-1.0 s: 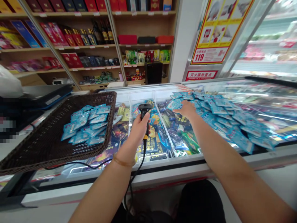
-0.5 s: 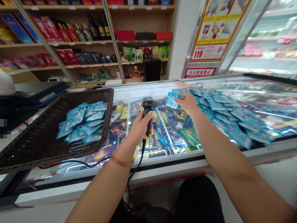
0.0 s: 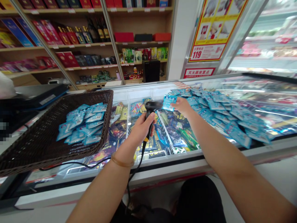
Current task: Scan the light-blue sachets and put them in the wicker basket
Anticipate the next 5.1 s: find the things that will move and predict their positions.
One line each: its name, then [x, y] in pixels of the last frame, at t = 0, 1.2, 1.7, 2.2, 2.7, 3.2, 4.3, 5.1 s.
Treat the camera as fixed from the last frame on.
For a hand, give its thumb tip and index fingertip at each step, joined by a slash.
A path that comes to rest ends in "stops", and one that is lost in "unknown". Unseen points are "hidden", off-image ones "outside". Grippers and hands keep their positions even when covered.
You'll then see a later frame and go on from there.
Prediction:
black handheld barcode scanner: [151, 111] [159, 113] [102, 100] [115, 100] [126, 100] [144, 109] [146, 111] [146, 110]
light-blue sachet: [169, 103] [169, 95] [144, 93] hidden hidden hidden hidden hidden
light-blue sachet: hidden hidden hidden hidden hidden hidden [171, 111] [175, 100]
left hand: [157, 112]/[154, 119] [164, 118]/[160, 124] [103, 91]/[108, 102] unknown
right hand: [168, 103]/[171, 101] [169, 93]/[172, 96] [146, 93]/[146, 91] [104, 95]/[106, 90] [167, 100]/[166, 95] [177, 109]/[179, 106] [176, 114]/[170, 104] [177, 105]/[177, 100]

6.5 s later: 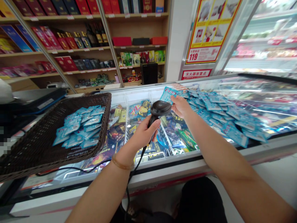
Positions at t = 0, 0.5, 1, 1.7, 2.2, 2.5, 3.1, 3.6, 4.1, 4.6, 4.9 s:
black handheld barcode scanner: [157, 113] [82, 109] [62, 120] [139, 109] [138, 110] [141, 111] [143, 112] [148, 112] [157, 114] [148, 110] [99, 103]
light-blue sachet: [168, 95] [126, 97] hidden hidden hidden hidden hidden hidden hidden hidden hidden
light-blue sachet: hidden hidden hidden hidden [163, 101] [157, 108] [156, 103] [165, 105] [167, 99] [163, 102] [137, 97]
left hand: [162, 119]/[158, 125] [81, 103]/[90, 111] [63, 114]/[71, 121] [142, 106]/[141, 114] [142, 108]/[142, 115] [145, 109]/[144, 116] [147, 110]/[145, 117] [152, 112]/[150, 119] [160, 119]/[157, 126] [152, 109]/[150, 118] [99, 95]/[106, 105]
right hand: [168, 95]/[172, 98] [128, 95]/[128, 94] unknown

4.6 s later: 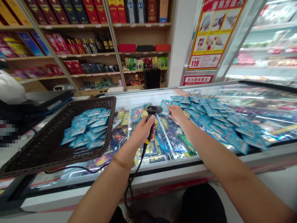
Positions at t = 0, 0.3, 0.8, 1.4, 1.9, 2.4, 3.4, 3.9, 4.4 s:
black handheld barcode scanner: [152, 115] [108, 107] [80, 115] [148, 112] [150, 117] [152, 119] [162, 121] [129, 109] [84, 117]
light-blue sachet: [166, 107] [141, 102] hidden hidden hidden hidden hidden hidden hidden
light-blue sachet: hidden hidden hidden hidden hidden [173, 115] [171, 104] [151, 106] hidden
left hand: [156, 114]/[154, 122] [109, 100]/[114, 109] [80, 106]/[86, 115] [152, 109]/[150, 117] [154, 115]/[152, 123] [157, 117]/[155, 125] [166, 126]/[162, 132] [132, 105]/[133, 113] [81, 112]/[89, 118]
right hand: [165, 105]/[169, 108] [141, 101]/[143, 101] unknown

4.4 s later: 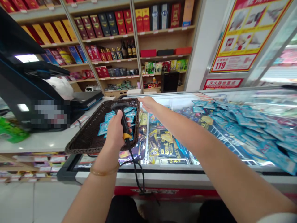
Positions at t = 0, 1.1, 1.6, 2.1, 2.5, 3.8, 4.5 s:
black handheld barcode scanner: [122, 114] [170, 119] [174, 120] [173, 120] [171, 120] [173, 121] [179, 121]
light-blue sachet: hidden [198, 109] [202, 140] [203, 140] [202, 129] [191, 114] [193, 107]
left hand: [121, 109]/[125, 115] [174, 117]/[171, 122] [179, 121]/[175, 126] [178, 121]/[174, 126] [176, 120]/[173, 125] [178, 121]/[174, 126] [184, 124]/[179, 129]
right hand: [137, 98]/[139, 98] [191, 116]/[195, 115] [196, 131]/[198, 121] [189, 136]/[194, 130] [193, 123]/[195, 121] [191, 105]/[195, 110] [191, 108]/[194, 107]

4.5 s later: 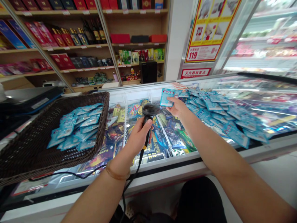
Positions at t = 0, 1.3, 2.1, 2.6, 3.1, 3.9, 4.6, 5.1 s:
black handheld barcode scanner: [149, 116] [146, 114] [55, 122] [123, 105] [140, 113] [142, 114] [154, 115] [149, 114]
light-blue sachet: hidden hidden hidden hidden hidden [161, 112] [167, 100] [164, 102]
left hand: [154, 119]/[151, 124] [151, 117]/[148, 122] [56, 115]/[69, 122] [126, 101]/[127, 108] [146, 113]/[144, 118] [147, 114]/[145, 119] [158, 122]/[154, 127] [154, 118]/[151, 124]
right hand: [166, 98]/[169, 97] [160, 97]/[164, 98] [98, 92]/[101, 90] [165, 104]/[167, 101] [172, 112]/[176, 109] [160, 118]/[164, 106] [163, 102]/[168, 101] [163, 102]/[164, 102]

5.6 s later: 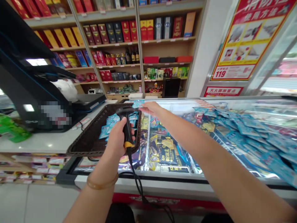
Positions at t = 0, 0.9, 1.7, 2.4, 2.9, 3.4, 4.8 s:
black handheld barcode scanner: [126, 121] [169, 120] [171, 126] [176, 129] [186, 129] [187, 130] [166, 119]
light-blue sachet: hidden hidden [194, 123] [190, 123] [194, 117] hidden hidden
left hand: [127, 116]/[131, 123] [172, 119]/[170, 125] [176, 125]/[172, 131] [182, 129]/[177, 134] [191, 136]/[185, 139] [191, 138]/[186, 141] [171, 119]/[168, 125]
right hand: [141, 105]/[142, 104] [205, 119]/[204, 117] [192, 123]/[196, 130] [190, 127]/[192, 119] [193, 115]/[196, 116] unknown

